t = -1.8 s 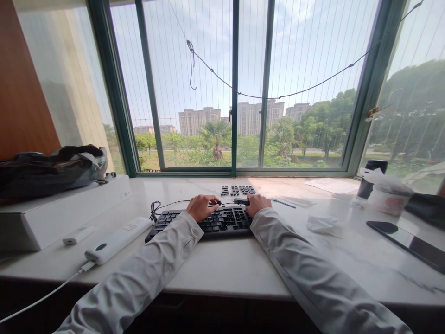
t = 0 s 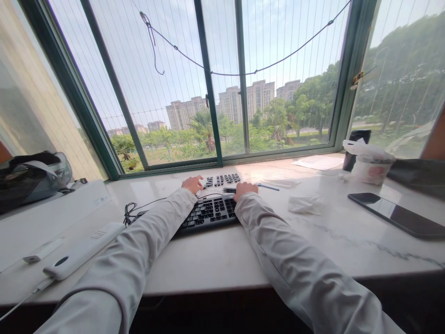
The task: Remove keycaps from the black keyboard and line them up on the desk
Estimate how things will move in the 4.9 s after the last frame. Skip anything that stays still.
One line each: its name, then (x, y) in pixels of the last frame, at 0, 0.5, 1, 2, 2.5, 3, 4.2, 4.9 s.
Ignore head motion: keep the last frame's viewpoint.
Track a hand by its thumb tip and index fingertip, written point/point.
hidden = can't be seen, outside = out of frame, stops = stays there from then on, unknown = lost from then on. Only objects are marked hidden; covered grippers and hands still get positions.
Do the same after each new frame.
black keycap puller brush: (232, 190) (232, 191) (232, 188) (203, 195) (204, 196) (199, 197) (195, 197) (195, 197)
left hand: (204, 188)/(204, 180) (199, 192)/(196, 190) (192, 204)/(191, 205) (188, 227)/(193, 219) (187, 226)/(192, 220) (191, 223)/(194, 219) (187, 221)/(185, 219) (188, 222)/(188, 220)
right hand: (237, 195)/(239, 193) (237, 195)/(238, 192) (237, 193)/(239, 188) (194, 185)/(199, 200) (192, 186)/(198, 199) (186, 192)/(196, 202) (181, 195)/(191, 204) (182, 194)/(191, 203)

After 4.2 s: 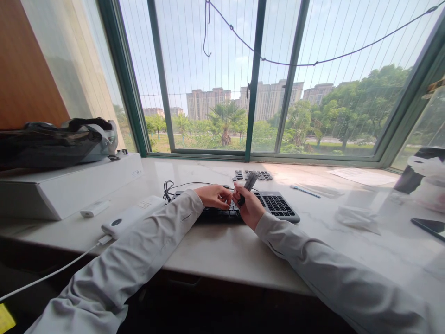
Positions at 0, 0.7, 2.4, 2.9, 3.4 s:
black keycap puller brush: (247, 187) (245, 187) (240, 197) stops
right hand: (233, 182)/(240, 194) (234, 181)/(238, 192) (224, 197)/(235, 214) (221, 205)/(235, 213) (221, 202)/(236, 215)

